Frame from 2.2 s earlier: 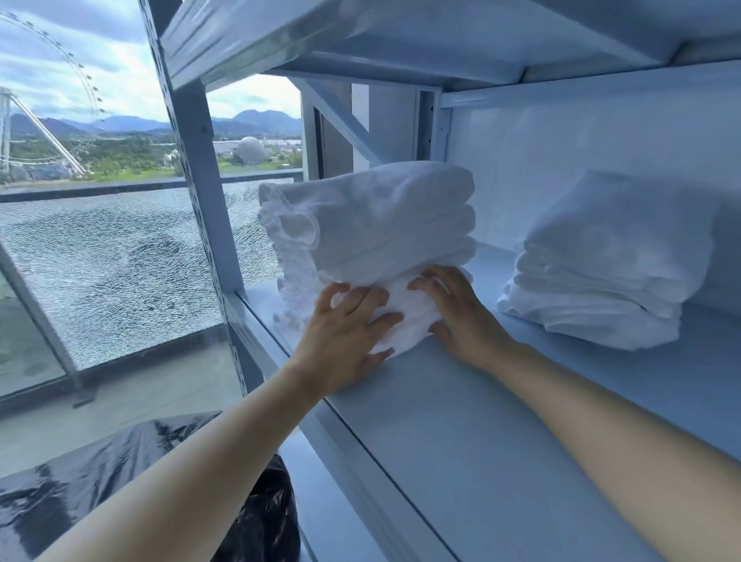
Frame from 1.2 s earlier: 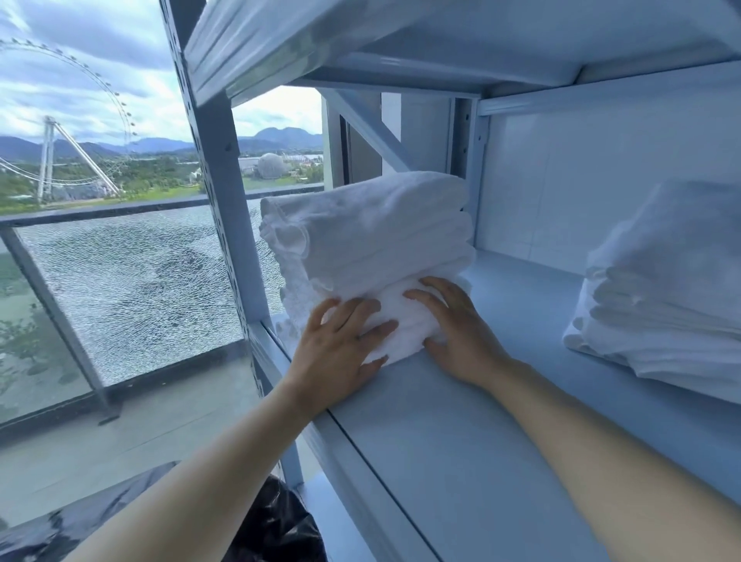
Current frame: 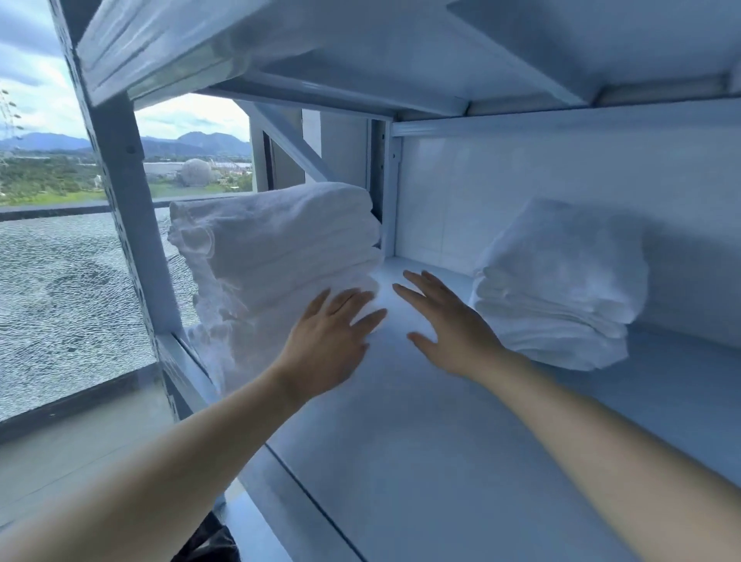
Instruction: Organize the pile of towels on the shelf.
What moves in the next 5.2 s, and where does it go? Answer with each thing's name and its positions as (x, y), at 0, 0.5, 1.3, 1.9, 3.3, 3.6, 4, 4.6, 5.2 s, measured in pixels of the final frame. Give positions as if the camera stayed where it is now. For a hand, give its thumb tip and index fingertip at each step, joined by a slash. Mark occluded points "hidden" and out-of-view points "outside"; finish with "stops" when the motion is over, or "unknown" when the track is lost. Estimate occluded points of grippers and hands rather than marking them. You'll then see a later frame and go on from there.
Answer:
stack of folded white towels: (562, 284) (562, 284) (544, 282) (514, 294) (506, 297) (509, 298) (474, 315) (454, 324) (439, 318)
left hand: (363, 345)/(379, 312) (510, 354)/(543, 287) (481, 316)/(537, 282) (425, 330)/(490, 304) (478, 345)/(538, 305) (498, 318)/(539, 300) (430, 345)/(472, 325) (483, 465)/(508, 342) (462, 410)/(512, 315)
right hand: (408, 327)/(395, 279) (549, 351)/(554, 282) (584, 347)/(558, 281) (557, 382)/(524, 322) (546, 356)/(572, 277) (539, 359)/(564, 282) (502, 398)/(517, 314) (527, 387)/(563, 280) (514, 383)/(532, 280)

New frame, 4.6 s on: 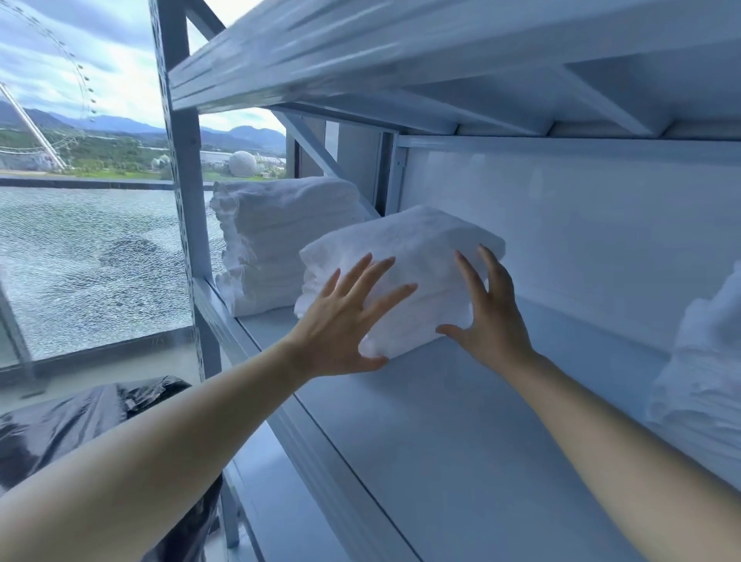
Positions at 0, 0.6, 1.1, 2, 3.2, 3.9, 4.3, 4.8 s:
stack of folded white towels: (396, 282) (393, 283) (385, 283) (361, 284) (368, 297) (351, 268) stops
left hand: (386, 361)/(408, 282) (386, 335)/(424, 272) (364, 338)/(412, 285) (343, 355)/(369, 290) (384, 249)/(380, 219) (519, 299)/(509, 263) outside outside
right hand: (436, 328)/(460, 252) (437, 332)/(445, 252) (427, 322)/(437, 259) (399, 325)/(401, 260) (402, 264)/(403, 230) (526, 320)/(531, 272) outside outside

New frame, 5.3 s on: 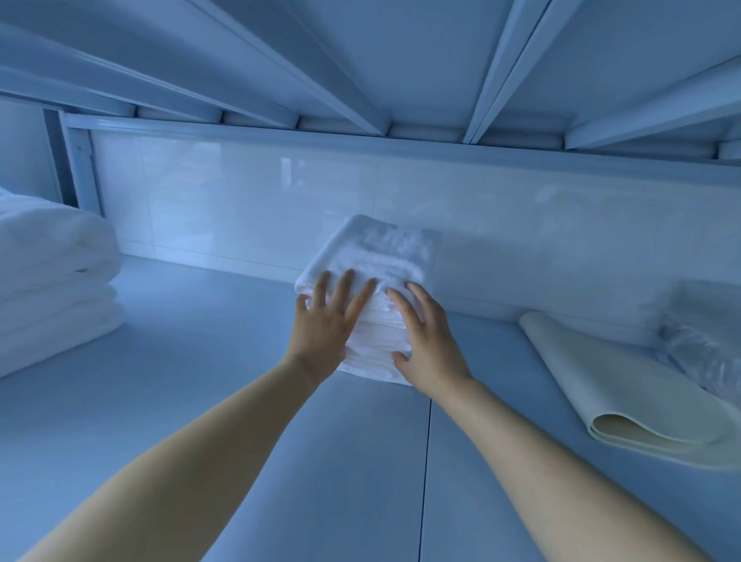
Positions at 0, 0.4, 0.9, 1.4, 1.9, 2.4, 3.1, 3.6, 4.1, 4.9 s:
stack of folded white towels: (370, 295) (370, 296) (361, 309) (275, 340) (240, 356) (223, 345) (80, 342) (62, 344) (76, 343) (82, 321)
left hand: (344, 339)/(369, 274) (318, 353)/(354, 289) (290, 380)/(336, 310) (145, 431)/(218, 345) (168, 437)/(196, 323) (112, 437)/(162, 333) outside outside outside/(42, 283) outside/(43, 430)
right hand: (398, 348)/(390, 288) (405, 353)/(387, 302) (397, 377)/(375, 319) (294, 445)/(260, 366) (220, 477)/(214, 356) (205, 451)/(190, 335) outside outside outside/(43, 303) (106, 501)/(152, 402)

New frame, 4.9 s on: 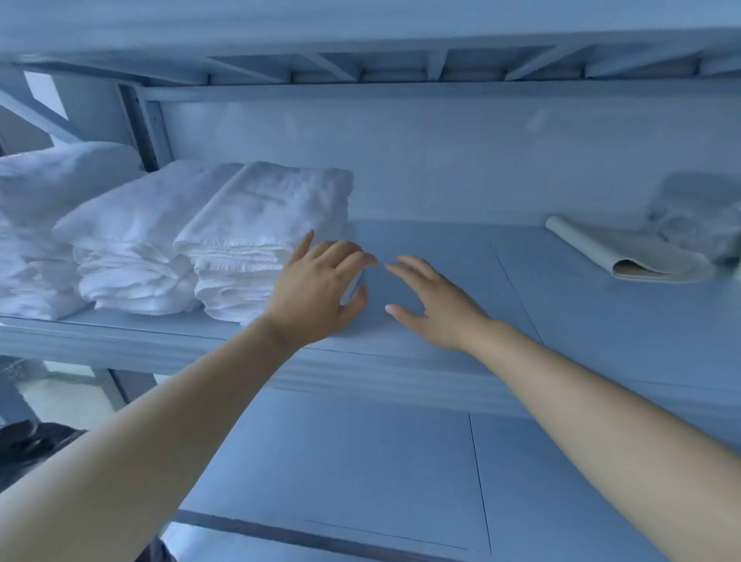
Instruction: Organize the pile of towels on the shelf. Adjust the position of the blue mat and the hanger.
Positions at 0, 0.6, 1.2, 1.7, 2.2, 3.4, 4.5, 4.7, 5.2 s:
left hand: (361, 284)/(364, 265) (551, 308)/(554, 293) (718, 309)/(719, 298) outside outside outside outside outside outside
right hand: (388, 303)/(387, 260) (575, 318)/(562, 312) (739, 320)/(723, 318) outside outside outside outside outside outside

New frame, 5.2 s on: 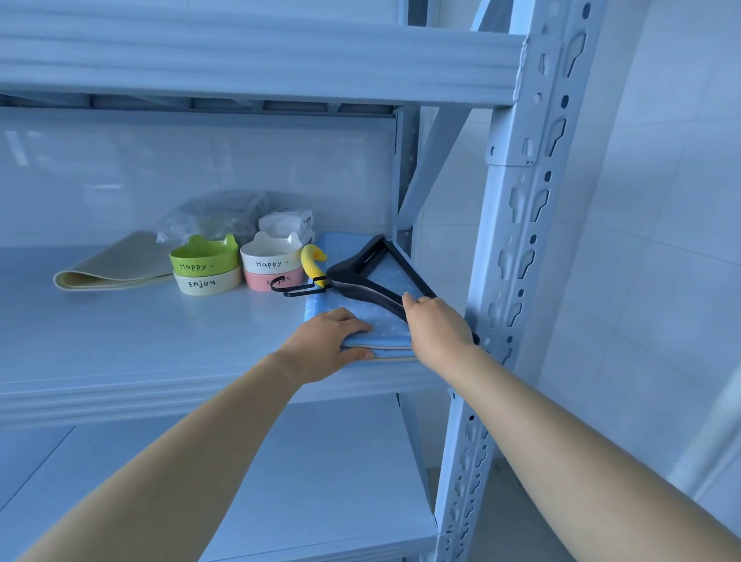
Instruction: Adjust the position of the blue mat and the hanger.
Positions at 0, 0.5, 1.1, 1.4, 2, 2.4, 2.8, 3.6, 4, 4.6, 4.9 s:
bunch of black hangers: (380, 283) (373, 267) (372, 263) (378, 265) (376, 249) (364, 246) (357, 248) (361, 257) (362, 258) (355, 234) (354, 241)
left hand: (372, 349)/(371, 322) (370, 330)/(369, 305) (369, 290)/(379, 262) (379, 290)/(390, 282) (376, 265)/(382, 271) (367, 260)/(373, 265) (356, 261)/(365, 267) (360, 274)/(368, 274) (355, 270)/(364, 275) (339, 246)/(355, 248) (347, 249)/(354, 252)
right hand: (429, 329)/(408, 283) (410, 307)/(400, 276) (407, 299)/(408, 300) (405, 302)/(412, 302) (405, 286)/(407, 286) (393, 280)/(396, 279) (386, 285)/(390, 284) (377, 284)/(385, 283) (385, 304)/(397, 300) (374, 274)/(385, 273) (375, 273)/(383, 268)

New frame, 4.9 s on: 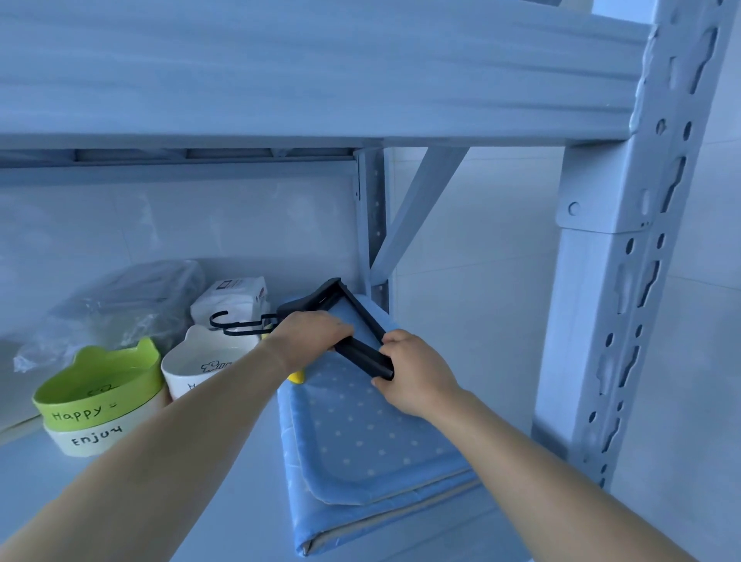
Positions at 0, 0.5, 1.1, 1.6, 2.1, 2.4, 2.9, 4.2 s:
folded blue polka-dot mat: (361, 417) (361, 417) (361, 417) (361, 417) (361, 417) (374, 396) (369, 393) (357, 390)
left hand: (325, 337)/(335, 339) (320, 339)/(337, 334) (339, 360)/(355, 328) (361, 433)/(363, 407) (402, 462)/(384, 431) (398, 458)/(383, 426) (385, 453)/(371, 430) (384, 487)/(368, 418)
right hand: (374, 373)/(383, 362) (363, 367)/(379, 360) (375, 379)/(377, 354) (395, 416)/(387, 379) (402, 425)/(393, 412) (399, 425)/(395, 433) (384, 425)/(389, 442) (389, 475)/(370, 414)

